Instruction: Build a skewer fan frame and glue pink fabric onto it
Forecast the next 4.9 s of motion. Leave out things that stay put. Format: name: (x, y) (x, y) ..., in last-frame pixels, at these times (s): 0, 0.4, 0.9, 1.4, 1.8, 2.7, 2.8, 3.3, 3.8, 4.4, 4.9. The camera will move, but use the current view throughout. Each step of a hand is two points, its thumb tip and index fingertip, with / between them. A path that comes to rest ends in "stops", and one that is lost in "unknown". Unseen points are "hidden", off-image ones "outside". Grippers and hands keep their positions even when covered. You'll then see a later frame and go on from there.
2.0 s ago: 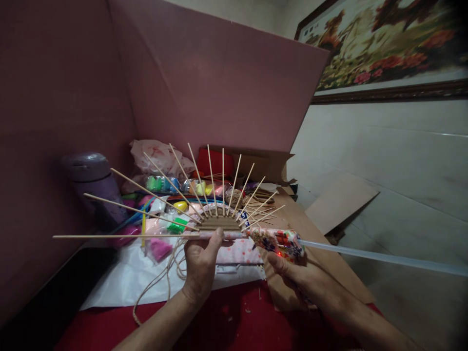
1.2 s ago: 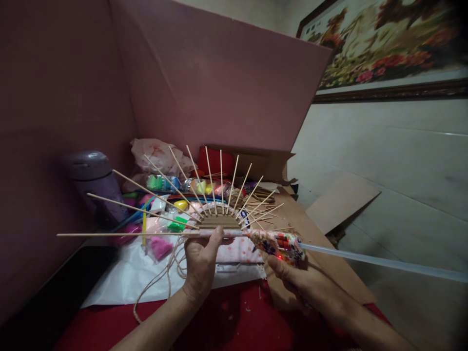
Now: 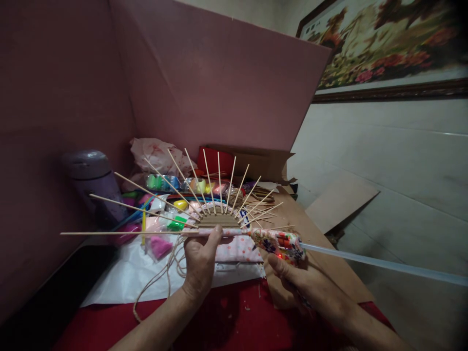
skewer fan frame with semicircular cardboard base: (216, 219) (222, 222) (226, 226) (218, 222) (219, 222) (219, 229) (220, 230) (220, 233) (219, 229) (220, 218) (222, 218)
floral hot glue gun: (282, 245) (287, 237) (253, 225) (233, 233) (235, 231) (239, 228) (239, 228) (242, 226) (242, 229) (239, 234) (240, 235)
left hand: (222, 229)/(223, 222) (228, 232)/(231, 229) (233, 236)/(239, 246) (232, 243)/(239, 234) (233, 243)/(239, 235) (236, 241)/(243, 239) (236, 242)/(242, 240) (235, 242)/(238, 245) (235, 242)/(240, 247) (234, 246)/(240, 235) (233, 248)/(240, 237)
right hand: (271, 254)/(289, 288) (274, 245)/(290, 272) (242, 242)/(235, 245) (224, 252)/(232, 260) (223, 249)/(233, 260) (227, 245)/(234, 254) (226, 245)/(234, 253) (230, 241)/(229, 242) (226, 244)/(227, 248) (226, 250)/(239, 261) (229, 256)/(250, 266)

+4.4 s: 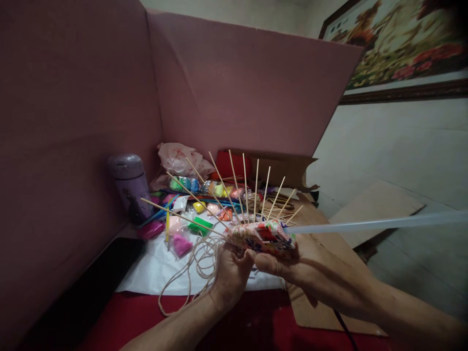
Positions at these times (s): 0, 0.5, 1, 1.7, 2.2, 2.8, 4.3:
skewer fan frame with semicircular cardboard base: (244, 222) (245, 222) (244, 231) (244, 236) (244, 238) (248, 237) (249, 236)
floral hot glue gun: (266, 240) (267, 241) (269, 235) (272, 227) (276, 225) (288, 222) (286, 223)
left hand: (259, 251)/(263, 240) (258, 254)/(262, 243) (259, 248)/(264, 252) (258, 248)/(263, 257) stops
right hand: (255, 255)/(265, 268) (257, 261)/(279, 275) (256, 254)/(265, 264) (264, 241)/(267, 252) (268, 240)/(277, 256) (276, 236)/(286, 251) (272, 235)/(291, 259)

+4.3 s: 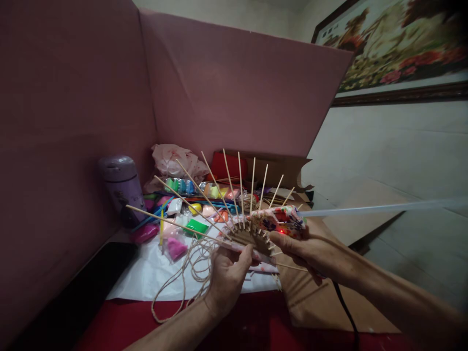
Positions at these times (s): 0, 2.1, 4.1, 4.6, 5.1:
skewer fan frame with semicircular cardboard base: (246, 236) (232, 220) stops
floral hot glue gun: (283, 221) hidden (275, 240) (282, 239) hidden
left hand: (253, 246)/(258, 255) (236, 230)/(239, 225) stops

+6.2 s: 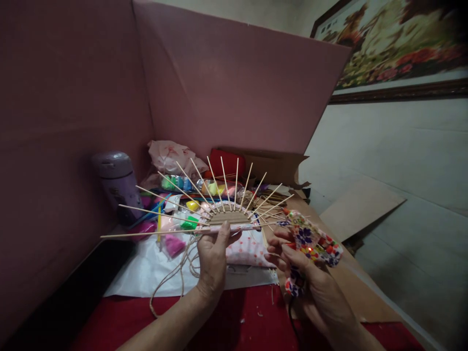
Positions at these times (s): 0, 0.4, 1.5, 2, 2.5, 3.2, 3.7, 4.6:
skewer fan frame with semicircular cardboard base: (227, 216) (232, 218) (255, 220) (247, 208) (250, 212) stops
floral hot glue gun: (311, 241) (311, 236) (327, 227) (339, 239) (280, 250) (270, 249) (274, 248) (275, 251)
left hand: (230, 226)/(234, 222) (232, 227)/(236, 226) (218, 210)/(231, 206) (211, 208)/(218, 198) (214, 214)/(222, 205) stops
right hand: (287, 246)/(281, 232) (293, 236)/(290, 221) (312, 223)/(305, 212) (323, 243)/(307, 233) (271, 263)/(261, 253) (261, 259)/(252, 234) (263, 256)/(253, 238) (266, 261)/(256, 243)

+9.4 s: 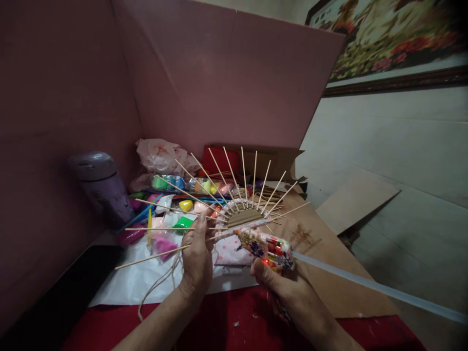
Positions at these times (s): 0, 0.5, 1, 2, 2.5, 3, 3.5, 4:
skewer fan frame with semicircular cardboard base: (241, 215) (241, 215) (241, 215) (241, 216) (241, 216) (242, 216) (245, 221) (232, 209)
floral hot glue gun: (268, 249) (265, 249) (277, 245) (281, 243) (287, 242) (295, 241) (316, 220) hidden
left hand: (204, 218)/(213, 209) (204, 218)/(213, 209) (203, 218)/(212, 210) (203, 219)/(212, 210) (205, 219)/(213, 210) (204, 219)/(213, 209) (210, 220)/(217, 211) (196, 215)/(203, 205)
right hand: (258, 260)/(255, 262) (253, 260)/(248, 253) (263, 255)/(257, 266) (269, 253)/(264, 261) unknown

